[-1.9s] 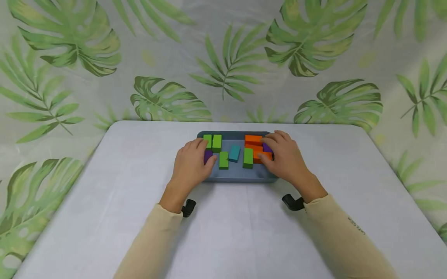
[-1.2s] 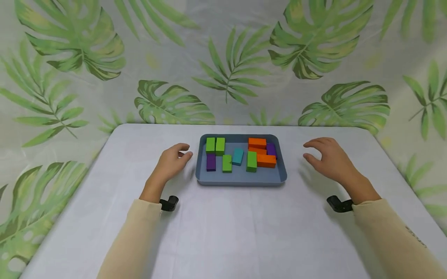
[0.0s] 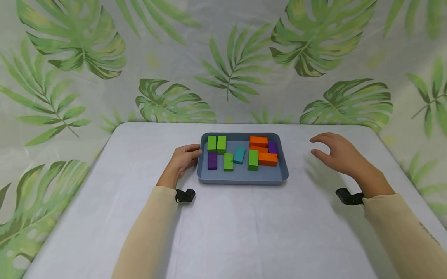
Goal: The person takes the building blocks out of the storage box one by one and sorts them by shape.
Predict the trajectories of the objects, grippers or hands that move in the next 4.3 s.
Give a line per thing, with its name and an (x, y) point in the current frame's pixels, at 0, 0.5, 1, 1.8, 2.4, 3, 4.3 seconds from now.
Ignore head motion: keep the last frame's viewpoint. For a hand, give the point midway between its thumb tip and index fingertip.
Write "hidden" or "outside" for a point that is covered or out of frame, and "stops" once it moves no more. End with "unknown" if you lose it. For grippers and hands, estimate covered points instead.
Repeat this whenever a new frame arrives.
green notched block: (228, 162) (228, 162) (228, 162) (228, 162) (228, 161) (227, 162) (266, 146)
right hand: (312, 148) (299, 144) (267, 141) (234, 147) (230, 158) (228, 162) (265, 147)

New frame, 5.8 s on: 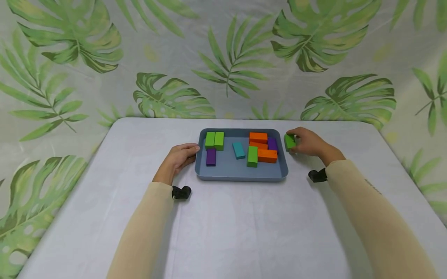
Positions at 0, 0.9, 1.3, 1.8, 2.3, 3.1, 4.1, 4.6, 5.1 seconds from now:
teal block: (239, 150) (239, 150) (239, 150) (239, 150) (239, 150) (238, 150) (238, 148) (239, 145) (242, 134)
right hand: (290, 142) (289, 143) (285, 134) (261, 133) (242, 141) (239, 149) (239, 146) (239, 142) (243, 133)

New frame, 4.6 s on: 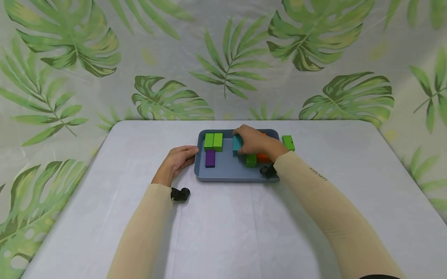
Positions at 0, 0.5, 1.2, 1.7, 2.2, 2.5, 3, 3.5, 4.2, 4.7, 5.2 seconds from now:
teal block: (237, 145) (240, 134) (274, 124) (304, 130) (316, 135) (314, 138) (304, 139) (298, 141) stops
right hand: (238, 142) (241, 133) (276, 124) (305, 129) (318, 135) (315, 136) (307, 139) (301, 140) (298, 142) (298, 143) (301, 137)

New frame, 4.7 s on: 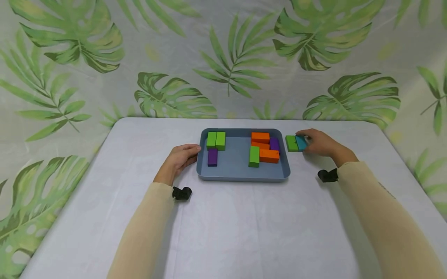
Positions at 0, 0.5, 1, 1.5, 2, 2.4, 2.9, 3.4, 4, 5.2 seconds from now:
right hand: (302, 143) (305, 137) (301, 131) (280, 131) (268, 135) (252, 142) (228, 147) (215, 156) (214, 160) (217, 162)

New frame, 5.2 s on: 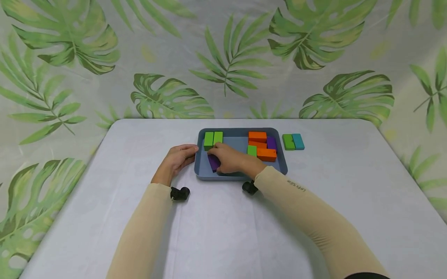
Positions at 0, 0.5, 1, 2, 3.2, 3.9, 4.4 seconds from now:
purple block: (214, 162) (215, 162) (226, 148) (301, 128) (317, 137) (308, 140) (307, 141)
right hand: (214, 162) (216, 163) (226, 148) (298, 128) (315, 138) (308, 141) (306, 141)

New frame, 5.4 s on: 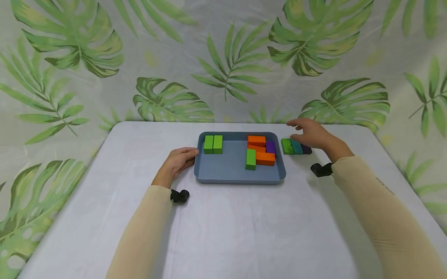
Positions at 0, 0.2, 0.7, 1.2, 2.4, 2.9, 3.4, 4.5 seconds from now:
orange block: (257, 148) (257, 148) (257, 148) (255, 148) (257, 151) (256, 150) (258, 145) (272, 138)
right hand: (290, 131) (285, 132) (265, 142) (261, 147) (259, 152) (259, 151) (260, 146) (272, 137)

